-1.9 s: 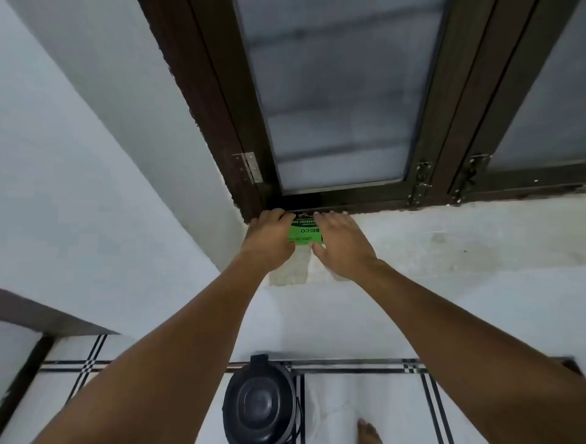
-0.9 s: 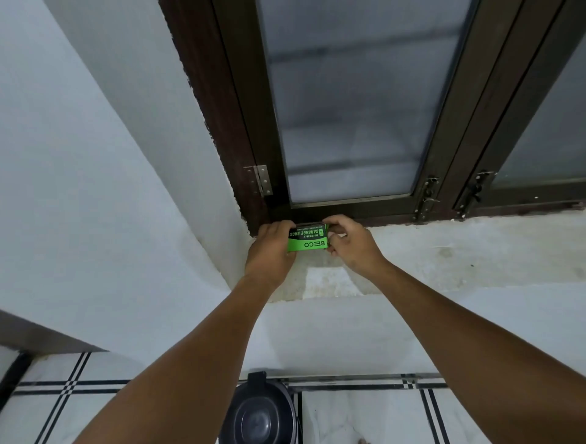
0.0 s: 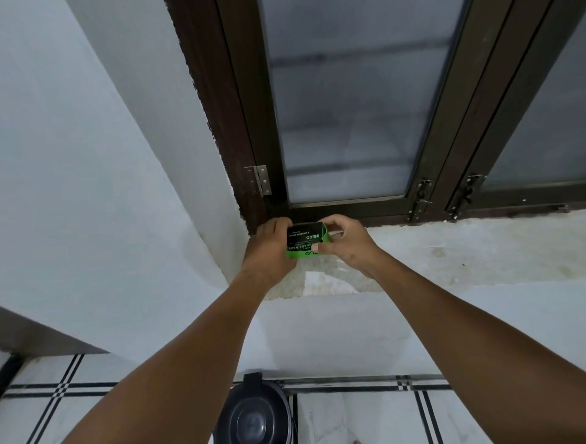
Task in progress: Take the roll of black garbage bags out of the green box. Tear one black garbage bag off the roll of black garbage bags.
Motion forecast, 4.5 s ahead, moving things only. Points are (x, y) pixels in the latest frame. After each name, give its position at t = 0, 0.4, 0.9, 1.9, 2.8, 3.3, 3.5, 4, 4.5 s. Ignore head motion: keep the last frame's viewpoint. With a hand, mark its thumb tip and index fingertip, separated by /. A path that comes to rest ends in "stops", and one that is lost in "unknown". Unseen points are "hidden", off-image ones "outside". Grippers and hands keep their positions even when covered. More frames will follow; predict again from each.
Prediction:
green and black garbage bag box: (300, 240) (303, 238) (304, 236) (348, 212) (305, 240) (308, 259) (310, 261) (314, 266) (314, 266)
roll of black garbage bags: hidden hidden hidden (337, 251) (358, 230) (332, 236) (322, 235) (313, 234) (300, 235)
left hand: (295, 258)/(288, 222) (297, 256)/(289, 228) (304, 257)/(289, 226) (299, 210)/(318, 186) (282, 253)/(276, 229) (303, 258)/(295, 233) (303, 260)/(294, 245) (322, 221)/(322, 225) (310, 211)/(320, 223)
right hand: (311, 250)/(316, 228) (315, 222)/(315, 223) (325, 232)/(329, 226) (336, 216)/(320, 228) (380, 212)/(380, 214) (347, 213)/(358, 214) (335, 211)/(346, 210) (315, 208)/(329, 203) (339, 224)/(331, 214)

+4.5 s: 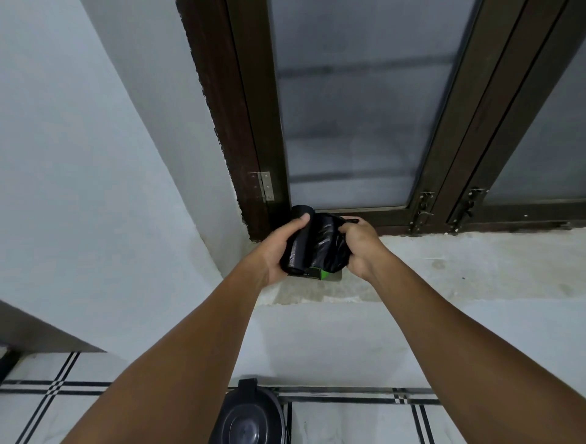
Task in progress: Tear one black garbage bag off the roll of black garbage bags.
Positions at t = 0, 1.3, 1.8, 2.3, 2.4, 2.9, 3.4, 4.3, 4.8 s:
roll of black garbage bags: (300, 242) (285, 252) (285, 254) (286, 260) (286, 258) (287, 256) (286, 259) stops
single black garbage bag: (333, 244) (330, 251) (331, 257) (336, 253) (337, 249) (340, 265) (338, 256) (338, 261) (338, 273)
left hand: (311, 219)/(321, 230) (301, 230)/(307, 239) (303, 228)/(307, 239) (301, 228)/(308, 244) (299, 219)/(311, 242) (304, 232)/(308, 245) (303, 240)/(300, 246) (300, 233)/(304, 248) (305, 245)/(304, 250)
right hand: (340, 232)/(332, 222) (322, 229)/(328, 235) (341, 233)/(331, 231) (336, 237)/(349, 235) (337, 237)/(344, 232) (315, 249)/(328, 249) (341, 236)/(332, 230) (339, 252)/(338, 242) (313, 260)/(324, 257)

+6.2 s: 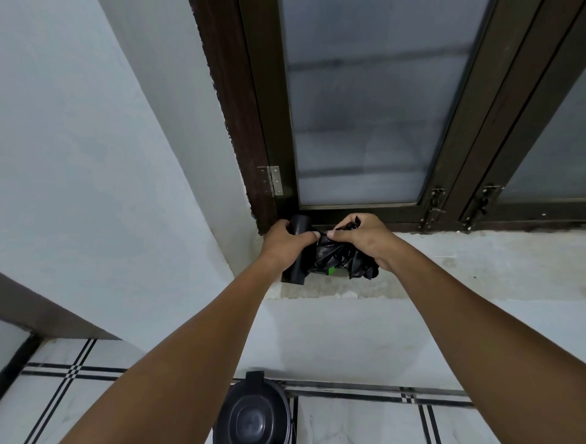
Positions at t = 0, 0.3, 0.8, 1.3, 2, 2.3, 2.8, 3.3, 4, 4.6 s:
roll of black garbage bags: (298, 251) (297, 247) (308, 244) (317, 247) (314, 242) (307, 235) (297, 232) (302, 239) (301, 233) (305, 235)
single black garbage bag: (346, 257) (341, 258) (334, 249) (331, 238) (328, 234) (329, 227) (345, 260) (346, 263) (329, 255) (319, 257)
left hand: (319, 231)/(302, 227) (317, 218)/(314, 226) (322, 211)/(331, 224) (323, 212)/(332, 223) (318, 204)/(331, 215) (302, 199)/(320, 208) (307, 196)/(314, 214) (317, 218)/(313, 221) (314, 206)/(305, 214) (308, 211)/(303, 220)
right hand: (326, 234)/(335, 231) (321, 230)/(323, 230) (323, 213)/(323, 218) (325, 216)/(325, 219) (323, 209)/(324, 212) (333, 201)/(331, 208) (315, 233)/(315, 240) (323, 235)/(319, 239) (316, 219)/(310, 224) (324, 224)/(320, 227)

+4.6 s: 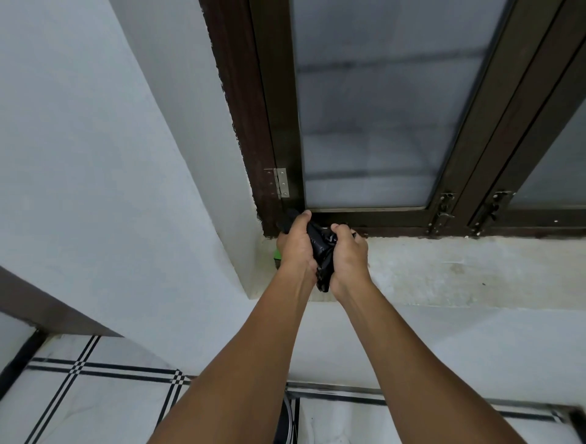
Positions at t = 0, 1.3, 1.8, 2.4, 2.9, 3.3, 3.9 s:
roll of black garbage bags: (311, 239) (303, 229) (277, 228) (317, 248) (319, 244) (322, 243) (314, 242)
single black garbage bag: (326, 262) (353, 280) (391, 252) (381, 249) (418, 246) stops
left hand: (314, 214)/(309, 223) (317, 216)/(296, 212) (290, 225)/(272, 217) (327, 222)/(326, 232) (329, 222)/(337, 231) (327, 222)/(325, 226) (314, 207)/(309, 217)
right hand: (330, 228)/(326, 232) (332, 239)/(344, 253) (372, 208)/(381, 225) (367, 235)/(387, 216) (329, 229)/(331, 241) (339, 219)/(338, 228) (330, 217)/(326, 225)

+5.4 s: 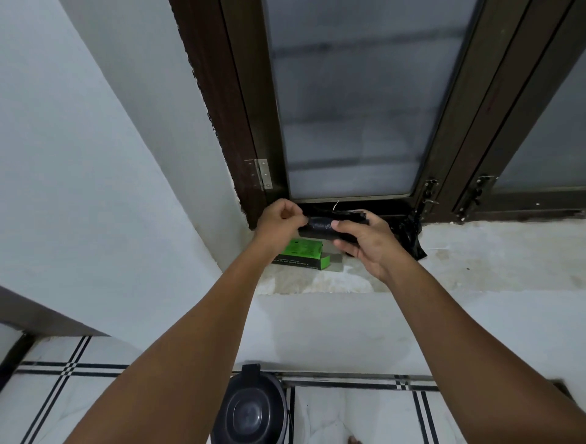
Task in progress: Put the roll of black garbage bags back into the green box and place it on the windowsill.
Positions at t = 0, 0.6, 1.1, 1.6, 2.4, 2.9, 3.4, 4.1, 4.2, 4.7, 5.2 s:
green and black garbage bag box: (300, 253) (296, 240) (299, 231) (300, 228) (300, 227) (303, 225) (301, 219) (298, 218) (298, 219) (300, 219) (302, 221)
roll of black garbage bags: (330, 226) (348, 223) (337, 227) (335, 211) (323, 211) hidden hidden hidden hidden hidden hidden
left hand: (306, 218)/(302, 216) (282, 248)/(285, 230) (297, 247)/(295, 221) (307, 246)/(291, 225) (308, 241)/(288, 227) (311, 240)/(292, 227) (309, 235)/(291, 220) (305, 234)/(286, 214) (305, 234)/(287, 214) (305, 234)/(287, 216) (297, 221)/(278, 221)
right hand: (331, 225)/(340, 219) (348, 218)/(354, 217) (336, 220)/(340, 215) (327, 220)/(329, 210) (335, 211)/(320, 208) (338, 208)/(351, 202) (325, 200)/(328, 197) (329, 203)/(327, 205) (328, 202)/(326, 207) (343, 210)/(348, 190) (341, 220)/(321, 203)

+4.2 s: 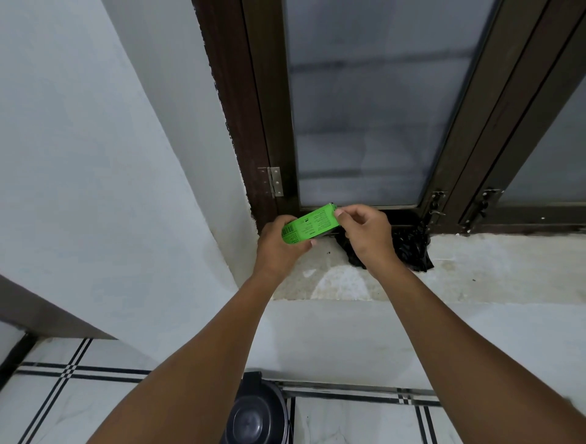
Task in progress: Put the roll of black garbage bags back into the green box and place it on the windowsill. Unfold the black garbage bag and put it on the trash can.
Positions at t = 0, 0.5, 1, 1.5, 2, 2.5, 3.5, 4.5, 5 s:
green and black garbage bag box: (309, 225) (310, 225) (313, 228) (304, 237) (305, 245) (298, 248) stops
single black garbage bag: (405, 246) (405, 246) (405, 246) (405, 246) (405, 246) (380, 241) (235, 439) outside outside
left hand: (314, 241)/(297, 221) (314, 241)/(297, 222) (307, 227)/(287, 228) (288, 227)/(277, 235) (283, 242)/(286, 246) (353, 234)/(349, 224) (292, 296)/(306, 271) (119, 437)/(121, 438) (142, 412)/(143, 422)
right hand: (338, 210)/(336, 215) (352, 219)/(357, 199) (350, 228)/(331, 211) (329, 234)/(325, 236) (332, 246)/(326, 247) (391, 242)/(418, 230) (329, 303)/(332, 292) (138, 436)/(138, 417) (160, 409)/(180, 383)

